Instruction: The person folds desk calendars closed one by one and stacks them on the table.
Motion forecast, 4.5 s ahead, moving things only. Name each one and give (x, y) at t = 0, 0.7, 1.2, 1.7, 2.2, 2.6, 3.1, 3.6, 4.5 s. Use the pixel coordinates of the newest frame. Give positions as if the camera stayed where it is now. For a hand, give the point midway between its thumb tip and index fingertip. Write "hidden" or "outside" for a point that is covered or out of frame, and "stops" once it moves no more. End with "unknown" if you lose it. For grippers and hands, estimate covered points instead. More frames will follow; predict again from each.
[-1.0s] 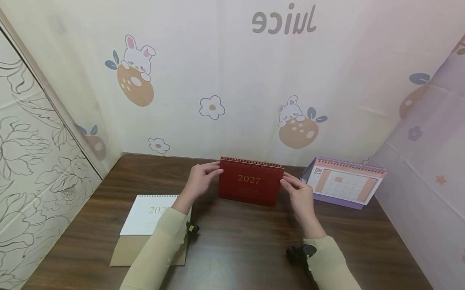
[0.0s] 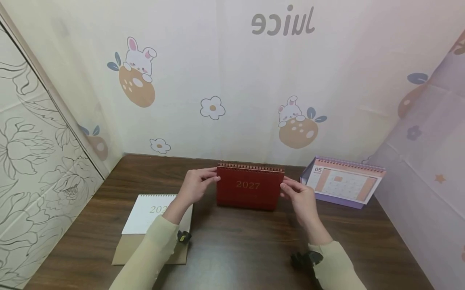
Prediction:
red desk calendar: (248, 188) (245, 206) (245, 207) (245, 207) (247, 208) (249, 207) (246, 211) (244, 217) (243, 224)
left hand: (226, 178) (219, 199) (219, 210) (218, 215) (219, 214) (220, 215) (220, 213) (222, 207) (226, 222)
right hand: (288, 183) (286, 201) (285, 211) (283, 217) (286, 216) (289, 216) (286, 213) (283, 211) (279, 219)

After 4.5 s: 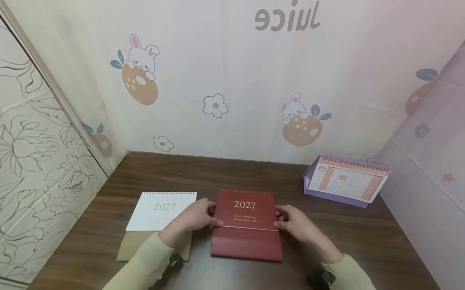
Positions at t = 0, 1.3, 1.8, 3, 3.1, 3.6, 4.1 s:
left hand: (229, 220) (237, 246) (243, 253) (232, 233) (228, 229) (222, 224) (226, 222)
right hand: (282, 218) (273, 247) (270, 250) (277, 237) (279, 235) (285, 230) (284, 231)

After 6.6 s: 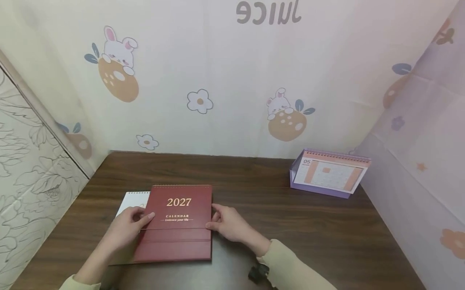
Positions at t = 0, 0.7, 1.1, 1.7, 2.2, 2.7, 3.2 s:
red desk calendar: (177, 222) (149, 223) (146, 225) stops
left hand: (157, 215) (127, 214) (124, 215) (125, 214) (132, 204) (191, 194) (237, 190)
right hand: (215, 216) (185, 217) (182, 218) (182, 223) (185, 223) (208, 212) (253, 195)

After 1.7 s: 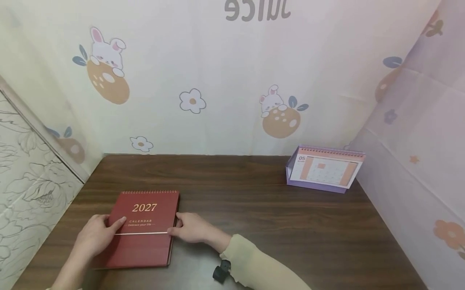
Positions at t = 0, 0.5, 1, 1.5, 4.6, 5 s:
left hand: (120, 218) (127, 208) (186, 195) (232, 189) (317, 152) (314, 149)
right hand: (178, 224) (181, 225) (203, 212) (249, 194) unknown

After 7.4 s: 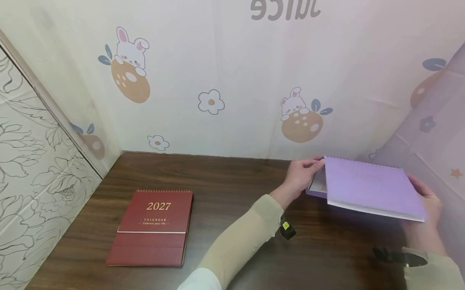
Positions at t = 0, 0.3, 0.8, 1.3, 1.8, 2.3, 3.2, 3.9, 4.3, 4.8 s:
purple desk calendar: (357, 185) (357, 187) (352, 184) (351, 183) (351, 184) (344, 182) (308, 180) (269, 190) (253, 201) (249, 210)
left hand: (333, 162) (333, 165) (331, 165) (331, 164) (331, 166) (323, 164) (286, 162) (244, 172) (225, 185) (222, 197)

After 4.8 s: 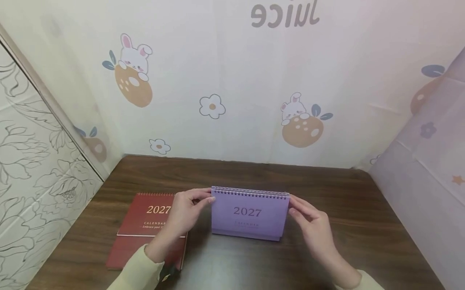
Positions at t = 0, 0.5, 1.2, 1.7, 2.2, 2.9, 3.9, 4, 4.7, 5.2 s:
left hand: (221, 200) (221, 215) (220, 224) (221, 221) (223, 214) (227, 202) (232, 204) (232, 204) (236, 222) (235, 229)
right hand: (296, 203) (295, 209) (288, 229) (290, 227) (292, 220) (288, 213) (286, 213) (286, 213) (281, 225) (282, 234)

